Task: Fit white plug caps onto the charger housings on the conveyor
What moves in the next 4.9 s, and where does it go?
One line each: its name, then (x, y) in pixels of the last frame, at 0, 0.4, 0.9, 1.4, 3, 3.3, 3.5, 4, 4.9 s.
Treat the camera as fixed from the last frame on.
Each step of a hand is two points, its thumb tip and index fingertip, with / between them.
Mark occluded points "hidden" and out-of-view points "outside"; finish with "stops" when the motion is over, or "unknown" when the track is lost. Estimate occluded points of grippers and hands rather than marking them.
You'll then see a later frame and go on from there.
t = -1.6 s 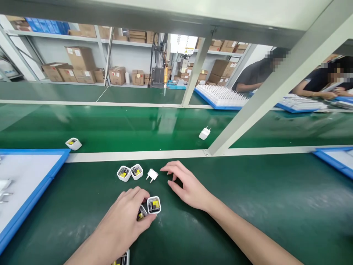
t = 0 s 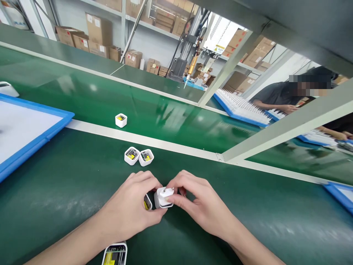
white two-pin plug cap: (166, 193) (167, 195) (163, 196) (199, 140) hidden hidden (246, 141) (246, 141) hidden
white charger housing: (163, 201) (161, 199) (158, 199) (192, 143) hidden hidden (239, 144) (239, 144) hidden
white charger housing: (121, 120) (121, 120) (121, 120) (121, 120) hidden (156, 195) (155, 190) (154, 183) (153, 184)
white two-pin plug cap: hidden hidden hidden hidden hidden (114, 185) (175, 178) (161, 180) (162, 176)
left hand: (161, 206)/(160, 202) (162, 206)/(161, 202) (162, 205)/(159, 201) (175, 214)/(165, 188) outside (114, 195)/(120, 168) (189, 201)/(178, 161) (158, 193)/(150, 186) (154, 194)/(152, 181)
right hand: (168, 194)/(169, 193) (173, 195)/(171, 200) (180, 196)/(174, 212) (198, 139)/(199, 143) unknown

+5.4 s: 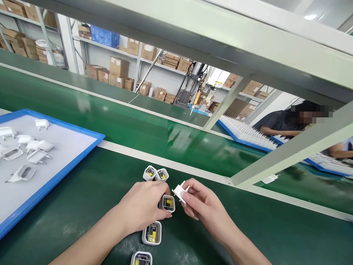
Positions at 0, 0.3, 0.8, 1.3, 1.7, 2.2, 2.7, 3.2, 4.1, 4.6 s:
white two-pin plug cap: (180, 192) (181, 193) (179, 193) (172, 200) (170, 201) (170, 202) (170, 201) (169, 202) hidden hidden
left hand: (169, 212)/(166, 200) (169, 213)/(168, 201) (170, 213)/(167, 200) (169, 211)/(164, 202) (168, 212)/(165, 203) (168, 211)/(164, 203) (167, 211)/(164, 203) (167, 212)/(165, 203) (150, 164)/(149, 155) (150, 167)/(152, 158)
right hand: (181, 189)/(181, 195) (184, 187)/(183, 195) (180, 183)/(175, 186) (168, 200)/(170, 204) (171, 200)/(169, 204) (172, 200)/(173, 208) (172, 199)/(169, 205) (172, 201)/(168, 206) unknown

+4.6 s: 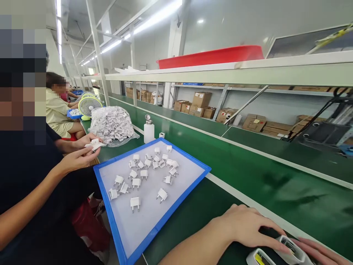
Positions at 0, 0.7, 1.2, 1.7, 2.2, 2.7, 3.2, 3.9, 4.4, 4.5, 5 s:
white two-pin plug cap: hidden (182, 202) outside outside outside outside outside outside outside outside outside
left hand: (291, 252)/(282, 236) (177, 198)/(172, 203) outside outside outside outside outside outside (279, 246)/(260, 219) (232, 213)/(222, 198) (228, 191)/(225, 185)

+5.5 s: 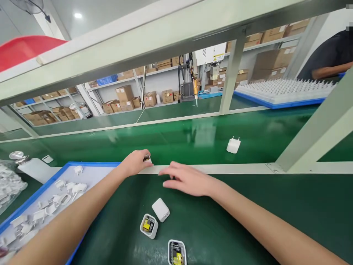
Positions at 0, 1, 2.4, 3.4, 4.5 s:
white charger housing: (161, 210) (162, 191) (164, 188) (161, 193) (178, 154)
white two-pin plug cap: hidden (28, 253) (161, 174) (157, 188) (180, 150)
white charger housing: (147, 159) (132, 206) stops
left hand: (151, 164)/(150, 159) (42, 252)/(47, 245) (171, 192)/(167, 189) (163, 196)/(162, 188) (144, 170)/(145, 163)
right hand: (164, 185)/(160, 178) (159, 188)/(157, 173) (162, 171)/(168, 175) (161, 185)/(168, 190) (184, 150)/(190, 152)

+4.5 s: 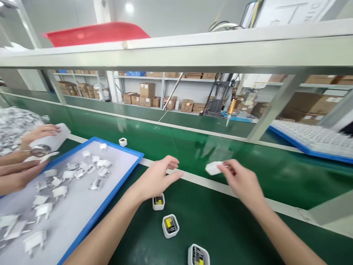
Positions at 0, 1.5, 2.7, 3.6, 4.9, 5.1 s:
white charger housing: (212, 169) (276, 191) (276, 191) hidden hidden hidden
white two-pin plug cap: (219, 166) (281, 187) (281, 187) hidden hidden hidden
white charger housing: (158, 202) (173, 193) (188, 203) (250, 174) stops
white two-pin plug cap: hidden (203, 183) (184, 194) hidden (298, 187) (298, 187)
white two-pin plug cap: hidden hidden hidden hidden (225, 195) (215, 194)
left hand: (183, 173)/(180, 167) (191, 204)/(186, 193) (193, 207)/(179, 197) (187, 191)/(186, 185) (206, 193)/(204, 183) (193, 211)/(196, 192)
right hand: (219, 167)/(221, 170) (196, 181)/(192, 175) (187, 192)/(189, 200) (220, 154)/(225, 151) (207, 197)/(204, 190) (204, 193)/(201, 188)

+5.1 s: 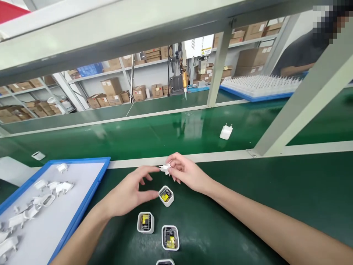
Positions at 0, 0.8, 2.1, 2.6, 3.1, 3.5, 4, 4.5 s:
white charger housing: (166, 195) (164, 183) (151, 190) (137, 188) (191, 142) (203, 192) stops
white two-pin plug cap: (165, 169) (162, 167) (159, 185) (162, 173) (204, 132) (215, 134) (240, 139) (240, 139)
white charger housing: (170, 238) (170, 238) (170, 238) (170, 238) (170, 238) (170, 238) (170, 238) (170, 204)
white two-pin plug cap: hidden hidden hidden hidden hidden hidden (177, 203) (176, 183)
left hand: (157, 191)/(160, 171) (168, 191)/(162, 186) (172, 195)/(157, 191) (173, 195)/(164, 178) (94, 179)/(96, 172) (69, 184)/(75, 182) (174, 204)/(177, 191) (171, 211)/(173, 205)
right hand: (166, 169)/(165, 165) (163, 163)/(168, 167) (161, 185)/(166, 190) (163, 170)/(170, 173) (203, 131)/(208, 131) (212, 138)/(216, 134) (171, 189)/(170, 197) (175, 185)/(172, 178)

